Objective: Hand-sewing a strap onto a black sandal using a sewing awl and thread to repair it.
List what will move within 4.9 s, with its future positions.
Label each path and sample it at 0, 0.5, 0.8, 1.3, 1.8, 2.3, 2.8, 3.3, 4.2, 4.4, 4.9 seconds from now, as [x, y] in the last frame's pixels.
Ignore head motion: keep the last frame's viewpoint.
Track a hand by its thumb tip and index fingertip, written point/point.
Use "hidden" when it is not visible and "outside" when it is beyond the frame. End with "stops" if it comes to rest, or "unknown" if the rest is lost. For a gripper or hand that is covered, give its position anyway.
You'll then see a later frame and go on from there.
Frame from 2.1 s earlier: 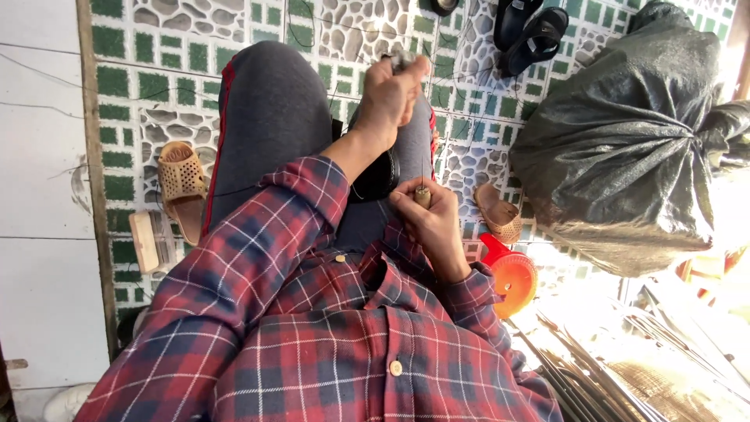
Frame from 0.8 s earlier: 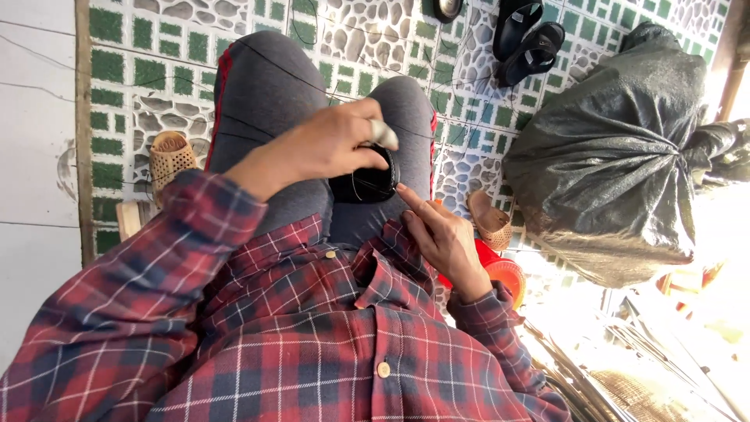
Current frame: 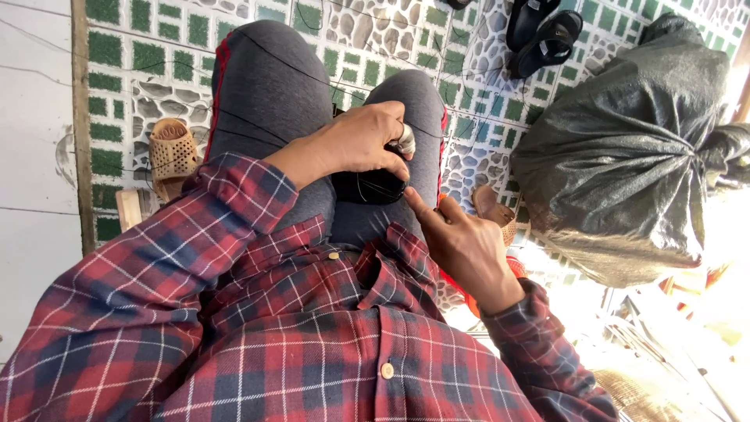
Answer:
black sandal with buckle: [370, 182] [364, 185] [378, 199] [379, 173] stops
wooden-handled sewing awl: hidden hidden hidden hidden hidden hidden [438, 230] [419, 241] [690, 254] [616, 242] [438, 212]
long black thread: [264, 127] [264, 127] [264, 127] [285, 153] [287, 151] [292, 152] [285, 152] [283, 150] stops
left hand: [406, 183]/[393, 157] [404, 191]/[397, 167] [404, 192]/[385, 178] [367, 221]/[354, 222] [388, 209]/[377, 207] [393, 187]/[380, 186] [385, 217]/[372, 215] [394, 217]/[385, 228] [379, 192]/[378, 187] [380, 194]/[384, 193] [393, 154]/[402, 166]
right hand: [428, 217]/[405, 192] [403, 219]/[396, 193] [402, 228]/[399, 202] [408, 223]/[405, 202] [412, 224]/[405, 204] [448, 253]/[442, 227] [407, 224]/[412, 220] [394, 238]/[400, 231] [742, 239]/[736, 216] [585, 221]/[570, 203] [410, 212]/[414, 210]

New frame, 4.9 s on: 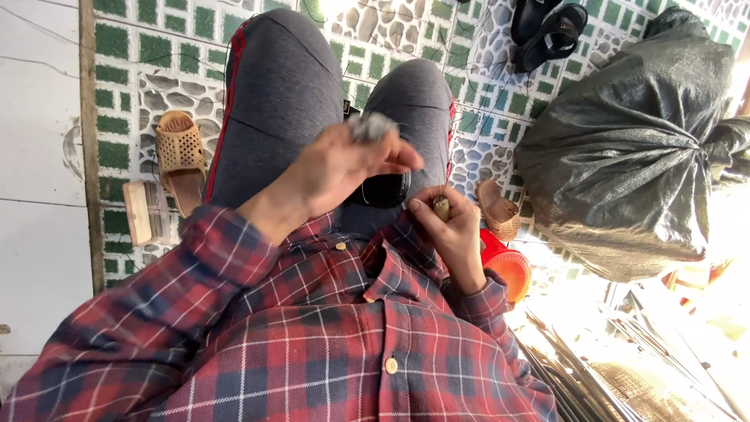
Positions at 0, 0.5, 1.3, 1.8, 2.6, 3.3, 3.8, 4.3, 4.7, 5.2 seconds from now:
black sandal with buckle: [380, 185] [380, 185] [380, 185] [380, 185] [371, 186] [370, 191] [368, 148] [377, 157] stops
wooden-handled sewing awl: [441, 206] [437, 203] [492, 229] hidden hidden hidden hidden hidden hidden [464, 257]
long black thread: [287, 136] [296, 121] [342, 172] [313, 160] [269, 135] [269, 135] [269, 135] [278, 160] [275, 163] [287, 155]
left hand: [397, 146]/[406, 158] [440, 77]/[430, 103] [134, 37]/[165, 35] [176, 76]/[172, 48] [410, 194]/[381, 166] [412, 195]/[398, 176] [395, 213]/[375, 203] [394, 221]/[389, 218] [386, 221]/[380, 212] [387, 202]/[380, 203]
right hand: [412, 207]/[417, 204] [410, 203]/[413, 202] [492, 234]/[483, 205] [413, 223]/[407, 192] [429, 224]/[414, 194] [412, 227]/[402, 198] [410, 235]/[404, 208] [413, 231]/[404, 208] [416, 237]/[403, 209] [442, 259]/[442, 228]

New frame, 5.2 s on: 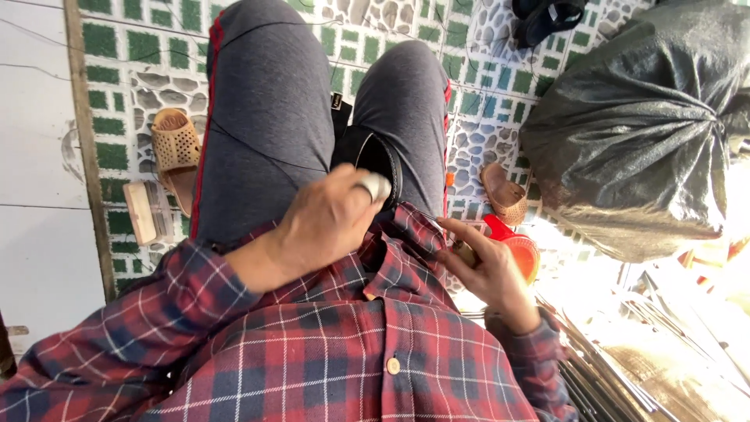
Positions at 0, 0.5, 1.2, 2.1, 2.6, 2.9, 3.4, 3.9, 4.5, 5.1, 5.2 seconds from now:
wooden-handled sewing awl: [463, 250] [443, 219] [416, 243] [703, 207] [526, 198] [440, 240] [583, 210] [440, 211] [434, 212] [504, 223] [506, 233]
long black thread: [275, 155] [273, 153] [272, 149] [268, 133] [277, 139] [277, 141] [289, 139] [288, 128] [296, 121] [359, 180] [349, 179]
left hand: [381, 198]/[374, 199] [380, 197]/[368, 207] [387, 214]/[376, 219] [372, 198]/[371, 198] [370, 199]/[358, 202] [376, 199]/[362, 208] [371, 197]/[369, 206] [385, 164]/[386, 162] [441, 82]/[431, 97] [231, 71]/[231, 72] [80, 40]/[91, 32]
right hand: [440, 252]/[439, 222] [425, 223]/[426, 216] [393, 246]/[396, 230] [736, 189]/[713, 171] [498, 186]/[496, 176] [420, 237]/[428, 221] [549, 198]/[561, 168] [410, 213]/[414, 209] [409, 218]/[406, 218] [494, 231]/[478, 197] [501, 237]/[485, 204]

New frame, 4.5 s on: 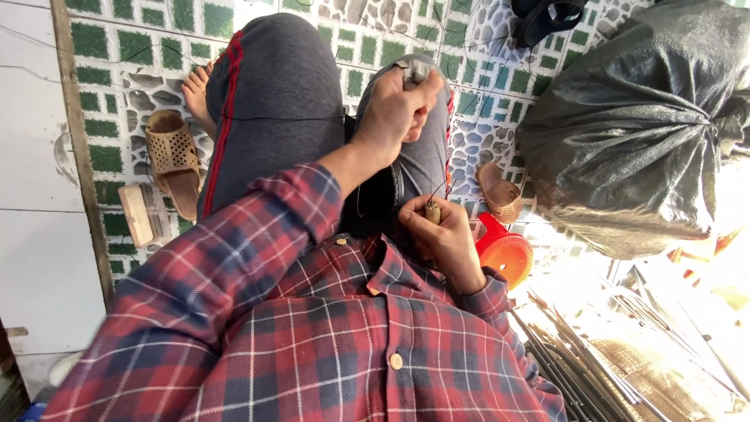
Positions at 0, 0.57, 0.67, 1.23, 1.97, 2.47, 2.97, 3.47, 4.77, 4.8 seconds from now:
black sandal with buckle: [373, 197] [373, 197] [373, 197] [373, 197] [375, 197] [367, 205] [360, 214] [376, 162] stops
wooden-handled sewing awl: [432, 211] [503, 223] [506, 234] hidden hidden hidden hidden hidden [456, 234] [453, 235]
long black thread: [293, 118] [356, 179] [346, 177] [353, 191] [264, 98] [264, 98] [264, 98] [274, 171] stops
left hand: [441, 80]/[431, 94] [225, 68]/[225, 69] [71, 35]/[81, 26] [356, 170]/[352, 159] [401, 196]/[378, 180] [406, 198]/[387, 182] [394, 213]/[378, 200] [381, 236]/[372, 237] [379, 220]/[367, 221] [384, 224]/[369, 222]
right hand: [407, 217]/[405, 217] [493, 232]/[477, 197] [501, 238]/[484, 204] [410, 230]/[402, 199] [428, 231]/[410, 202] [426, 232]/[405, 210] [408, 247]/[395, 220] [419, 231]/[403, 207] [426, 234]/[430, 222] [422, 234]/[426, 223]

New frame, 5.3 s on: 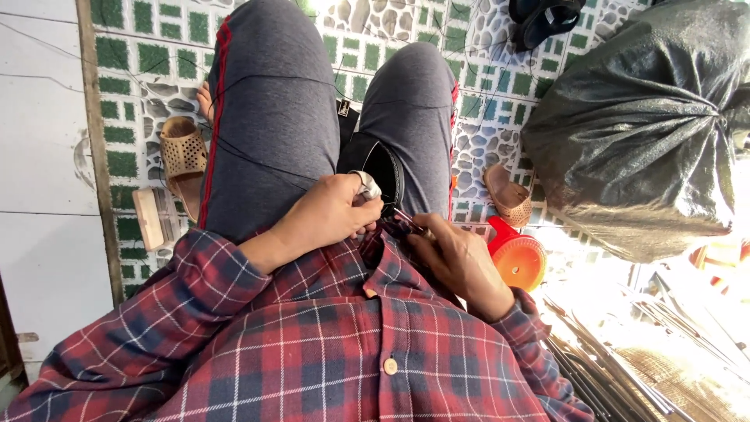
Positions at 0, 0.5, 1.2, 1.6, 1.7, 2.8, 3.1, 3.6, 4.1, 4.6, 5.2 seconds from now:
black sandal with buckle: [371, 159] [371, 159] [371, 159] [371, 159] [371, 159] [371, 159] [371, 159] [371, 161] [368, 150] [360, 151] [350, 138]
wooden-handled sewing awl: [420, 230] [423, 222] [428, 212] [429, 211] [430, 209] [451, 257] hidden hidden hidden hidden hidden
long black thread: [275, 171] [273, 169] [271, 173] [289, 114] [291, 116] [294, 186] [285, 176] [260, 152] stops
left hand: [384, 207]/[375, 213] [361, 197]/[358, 195] [378, 191]/[384, 180] [436, 81]/[426, 98] [423, 71]/[421, 86] [31, 55]/[35, 51] [86, 70]/[70, 50] [393, 220]/[385, 177] [396, 220]/[395, 173] [396, 220]/[397, 169] [390, 225]/[401, 187]
right hand: [411, 244]/[412, 222] [656, 178]/[654, 182] [406, 212]/[411, 208] [403, 219]/[404, 220] [403, 218]/[404, 220] [465, 259]/[449, 273] [426, 223]/[412, 199] [424, 222]/[410, 196] [440, 211]/[412, 195] [423, 214]/[401, 196] [417, 232]/[407, 207]

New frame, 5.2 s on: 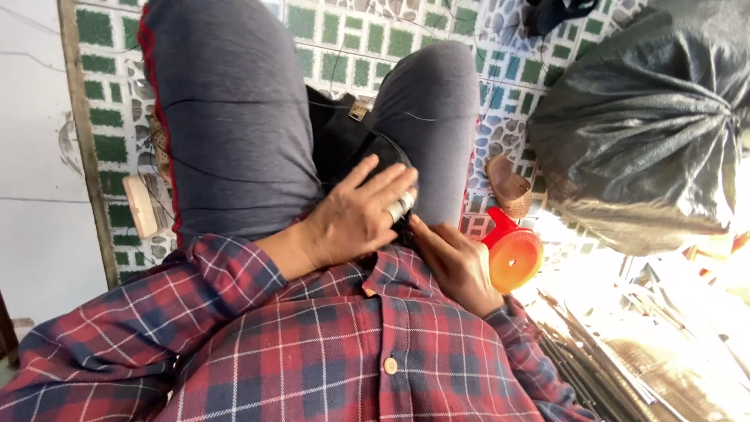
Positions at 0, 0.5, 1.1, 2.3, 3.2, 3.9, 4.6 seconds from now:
black sandal with buckle: [355, 147] [395, 172] [408, 172] stops
wooden-handled sewing awl: hidden hidden hidden hidden [487, 279] [454, 249] [455, 254]
long black thread: [252, 173] [304, 153] [323, 164] [330, 216] [325, 190] [315, 186] [322, 180]
left hand: [392, 235]/[405, 197] [378, 208]/[361, 216] [390, 232]/[363, 228] [414, 250]/[415, 248] [411, 204]/[403, 205] [396, 219]/[390, 220] [397, 229]/[397, 226]
right hand: [420, 244]/[411, 219] [423, 240]/[414, 215] [426, 237]/[418, 216] [427, 238]/[419, 217] [463, 273]/[459, 242] [416, 250]/[423, 241] [416, 257]/[423, 247]

